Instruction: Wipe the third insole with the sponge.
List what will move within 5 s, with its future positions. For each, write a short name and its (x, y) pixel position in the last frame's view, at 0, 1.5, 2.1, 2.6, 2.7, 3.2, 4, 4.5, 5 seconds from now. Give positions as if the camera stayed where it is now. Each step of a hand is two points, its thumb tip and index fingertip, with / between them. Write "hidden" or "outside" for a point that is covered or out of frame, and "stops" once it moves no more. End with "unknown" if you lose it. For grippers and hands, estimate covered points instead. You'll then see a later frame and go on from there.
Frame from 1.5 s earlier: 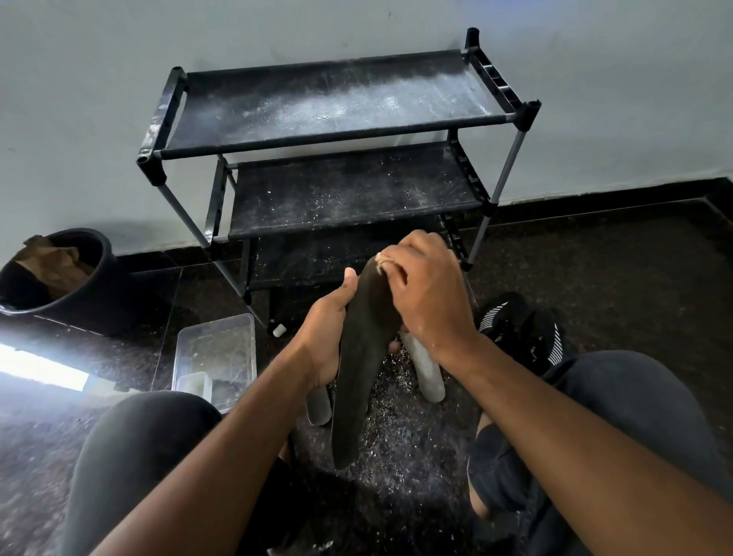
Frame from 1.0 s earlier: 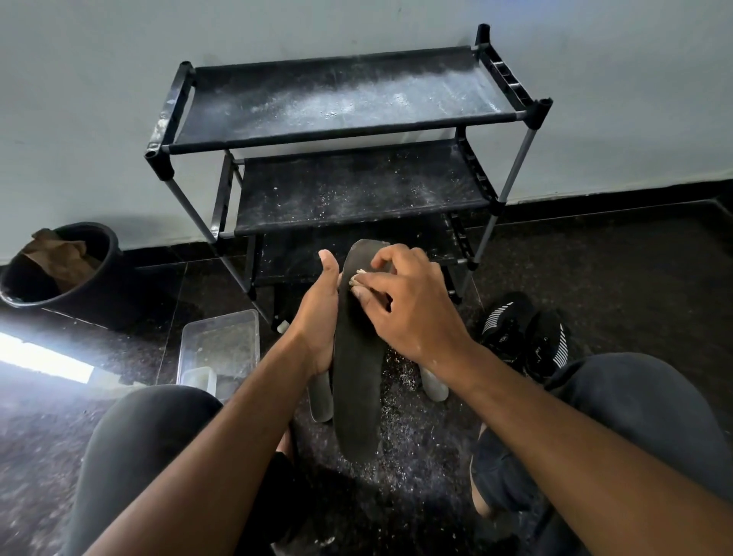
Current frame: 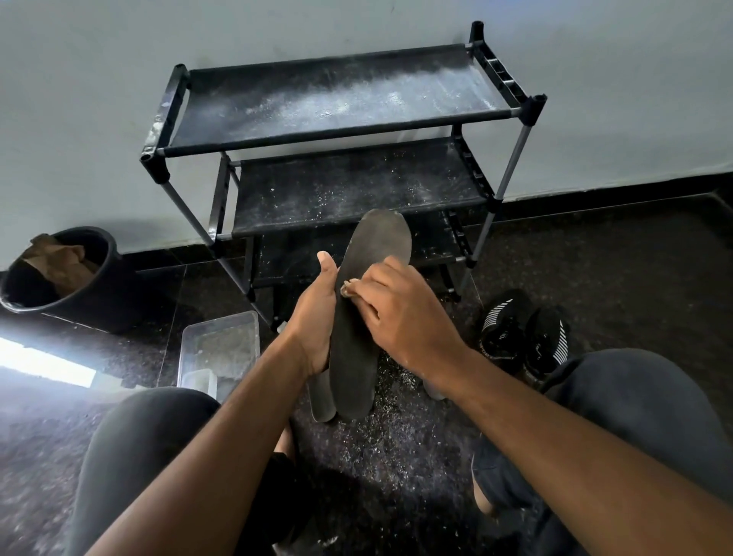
dark grey insole: (357, 316) (361, 295) (366, 310) (369, 310) (365, 309) (356, 292) (361, 293) (366, 302) (369, 304)
small beige sponge: (347, 289) (365, 276) (349, 287) (342, 303) (358, 286) (362, 288) (354, 300) (371, 272) (391, 252)
left hand: (325, 254)/(382, 277) (312, 253)/(370, 267) (331, 256)/(385, 278) (330, 257)/(388, 278) (329, 259)/(387, 275) (310, 251)/(381, 264) (312, 253)/(372, 268) (320, 254)/(371, 272) (330, 255)/(382, 279)
right hand: (356, 289)/(356, 293) (378, 278)/(373, 271) (359, 289)/(357, 286) (346, 309)/(341, 308) (363, 290)/(362, 291) (365, 291)/(372, 298) (357, 301)/(364, 309) (377, 275)/(382, 279) (394, 260)/(398, 261)

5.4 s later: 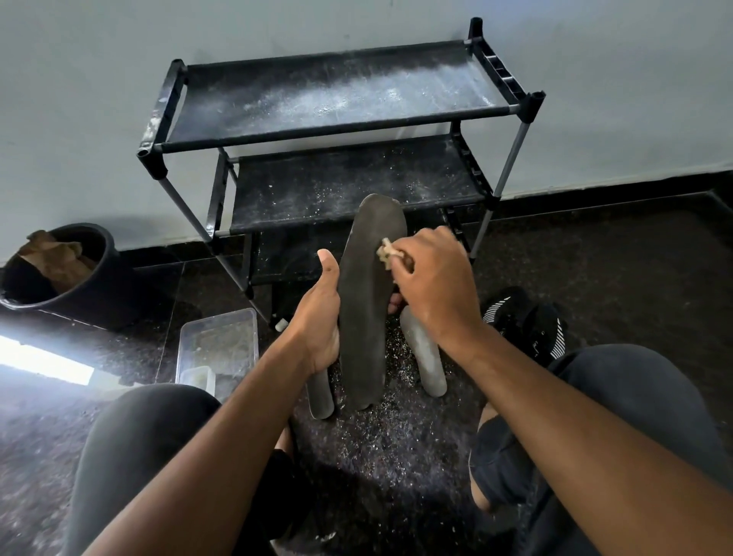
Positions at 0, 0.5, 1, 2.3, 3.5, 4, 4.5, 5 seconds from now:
dark grey insole: (365, 300) (357, 301) (359, 299) (359, 302) (370, 308) (366, 304) (358, 299) (357, 315)
small beige sponge: (388, 252) (360, 278) (359, 291) (381, 268) (410, 239) (398, 254) (408, 265) hidden
left hand: (326, 251)/(381, 277) (321, 252)/(371, 270) (321, 253)/(371, 271) (326, 249)/(379, 280) (341, 254)/(394, 293) (332, 250)/(386, 285) (320, 253)/(370, 281) (329, 273)/(367, 301)
right hand: (391, 254)/(395, 258) (364, 284)/(365, 284) (362, 296)/(365, 297) (389, 272)/(383, 276) (414, 240)/(408, 230) (404, 253)/(396, 251) (402, 261)/(394, 269) (380, 294)/(398, 319)

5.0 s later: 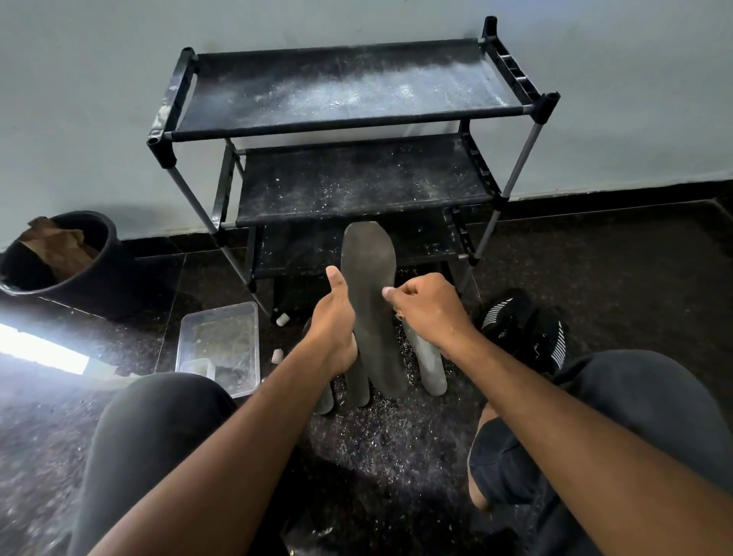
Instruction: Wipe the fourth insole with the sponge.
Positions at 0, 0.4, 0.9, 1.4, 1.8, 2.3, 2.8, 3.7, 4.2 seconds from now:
dark grey insole: (372, 310) (389, 327) (394, 343) (390, 347) (392, 364) stops
powder-covered grey insole: (427, 359) (427, 359) (427, 359) (427, 359) (427, 359) (426, 363) (434, 344) (423, 294) (414, 271)
small beige sponge: hidden hidden hidden hidden hidden hidden hidden (476, 310) (469, 293)
left hand: (337, 268)/(374, 297) (364, 295)/(385, 314) (381, 335)/(383, 346) (381, 331)/(387, 331) (390, 328)/(393, 328) (412, 331)/(416, 333) (412, 306)/(419, 308) (389, 257)/(435, 278) (390, 267)/(451, 293)
right hand: (388, 291)/(406, 316) (400, 313)/(409, 326) (402, 337)/(411, 342) (400, 341)/(407, 347) (411, 341)/(421, 342) (439, 336)/(440, 338) (455, 312)/(454, 315) (453, 295)/(459, 300) (455, 272)/(458, 273)

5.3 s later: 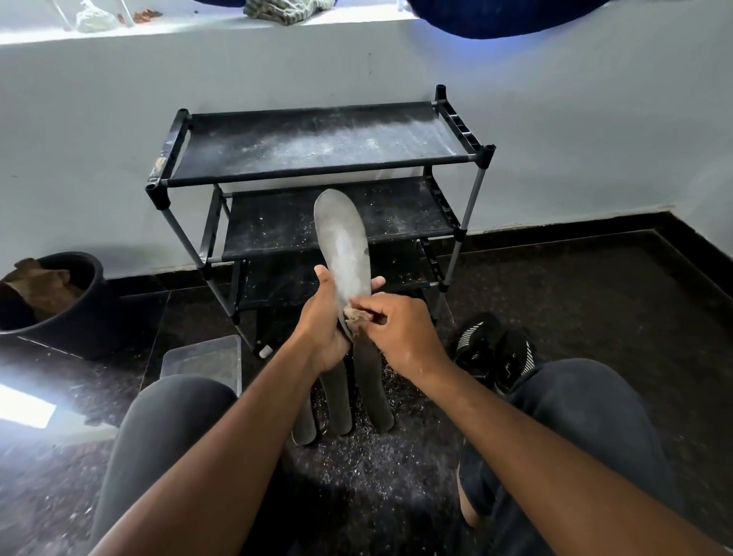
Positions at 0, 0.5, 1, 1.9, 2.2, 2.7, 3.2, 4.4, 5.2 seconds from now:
powder-covered grey insole: (349, 266) (363, 251) (355, 252) (341, 259) (331, 257) (346, 256) (332, 261) (356, 252) (347, 259)
small beige sponge: (355, 313) (360, 306) (351, 306) (337, 327) (347, 329) (341, 321) (349, 330) (378, 285) (352, 313)
left hand: (318, 266)/(362, 281) (331, 263)/(383, 280) (330, 262)/(383, 280) (309, 259)/(373, 274) (300, 255)/(364, 265) (313, 258)/(376, 275) (299, 254)/(360, 261) (329, 264)/(372, 276) (318, 262)/(371, 280)
right hand: (355, 318)/(351, 298) (367, 304)/(357, 292) (356, 310)/(346, 299) (348, 327)/(336, 322) (354, 328)/(343, 325) (344, 321)/(337, 314) (353, 332)/(344, 326) (381, 290)/(377, 284) (353, 315)/(350, 310)

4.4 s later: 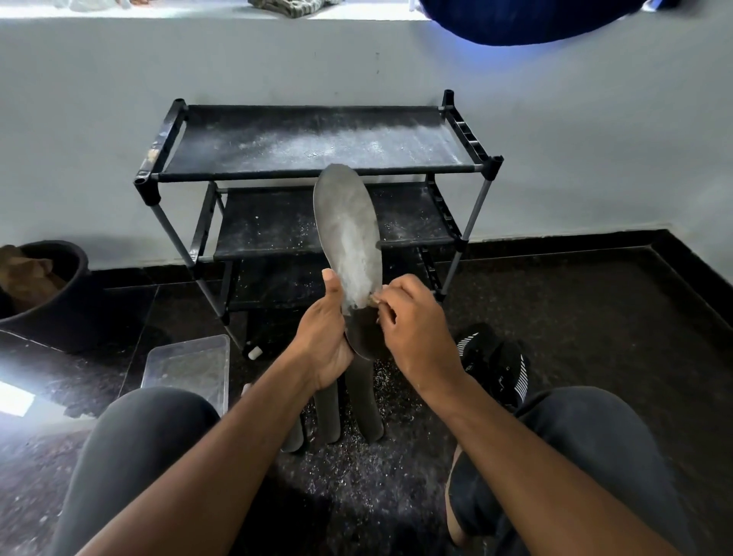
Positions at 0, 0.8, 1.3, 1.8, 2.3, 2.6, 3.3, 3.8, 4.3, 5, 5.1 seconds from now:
powder-covered grey insole: (355, 261) (345, 268) (370, 268) (366, 268) (363, 283) (363, 288) (356, 276) (360, 280) (362, 281) (367, 283) (374, 284)
small beige sponge: (377, 298) (349, 328) (362, 310) (352, 321) (359, 316) (358, 317) (351, 327) (371, 308) (376, 308) (376, 312) (365, 324)
left hand: (326, 273)/(371, 286) (315, 270)/(369, 291) (340, 278)/(388, 297) (332, 274)/(384, 293) (333, 278)/(385, 293) (335, 281)/(387, 296) (329, 273)/(377, 288) (330, 280)/(377, 292) (333, 280)/(380, 293) stops
right hand: (380, 304)/(376, 297) (349, 329)/(346, 324) (361, 312)/(355, 303) (362, 323)/(350, 318) (367, 314)/(358, 310) (368, 314)/(359, 310) (361, 330)/(353, 327) (375, 313)/(369, 311) (379, 310)/(375, 307) (380, 313)/(377, 311) (369, 328)/(363, 324)

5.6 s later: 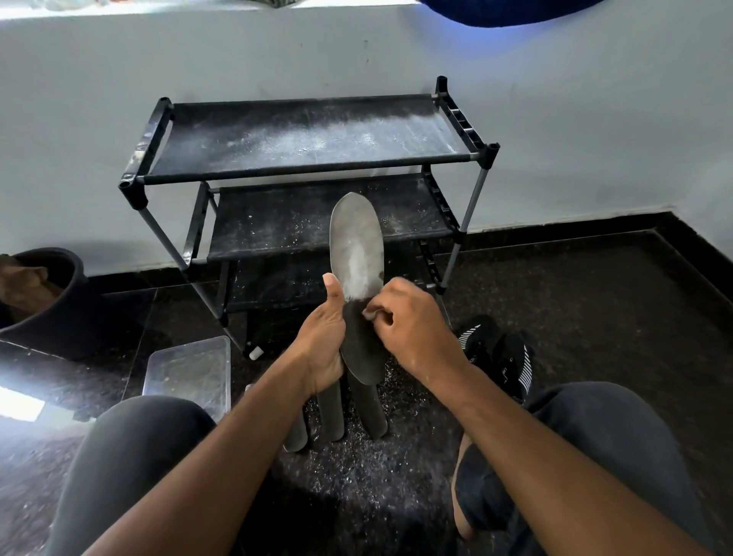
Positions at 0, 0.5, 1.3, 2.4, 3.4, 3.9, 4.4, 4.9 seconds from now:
powder-covered grey insole: (360, 287) (355, 282) (356, 267) (341, 271) (347, 272) (341, 280) (357, 290) (362, 298)
small beige sponge: (369, 313) (364, 309) (353, 306) (327, 333) (334, 352) (336, 350) (346, 328) (349, 316)
left hand: (329, 275)/(376, 294) (324, 272)/(375, 289) (327, 278)/(371, 291) (311, 267)/(369, 282) (313, 251)/(366, 281) (314, 258)/(362, 278) (328, 266)/(377, 288) (335, 273)/(385, 294)
right hand: (375, 312)/(369, 312) (371, 305)/(365, 296) (361, 309)/(353, 293) (339, 335)/(324, 332) (340, 356)/(331, 353) (345, 351)/(333, 348) (357, 331)/(346, 324) (360, 319)/(351, 311)

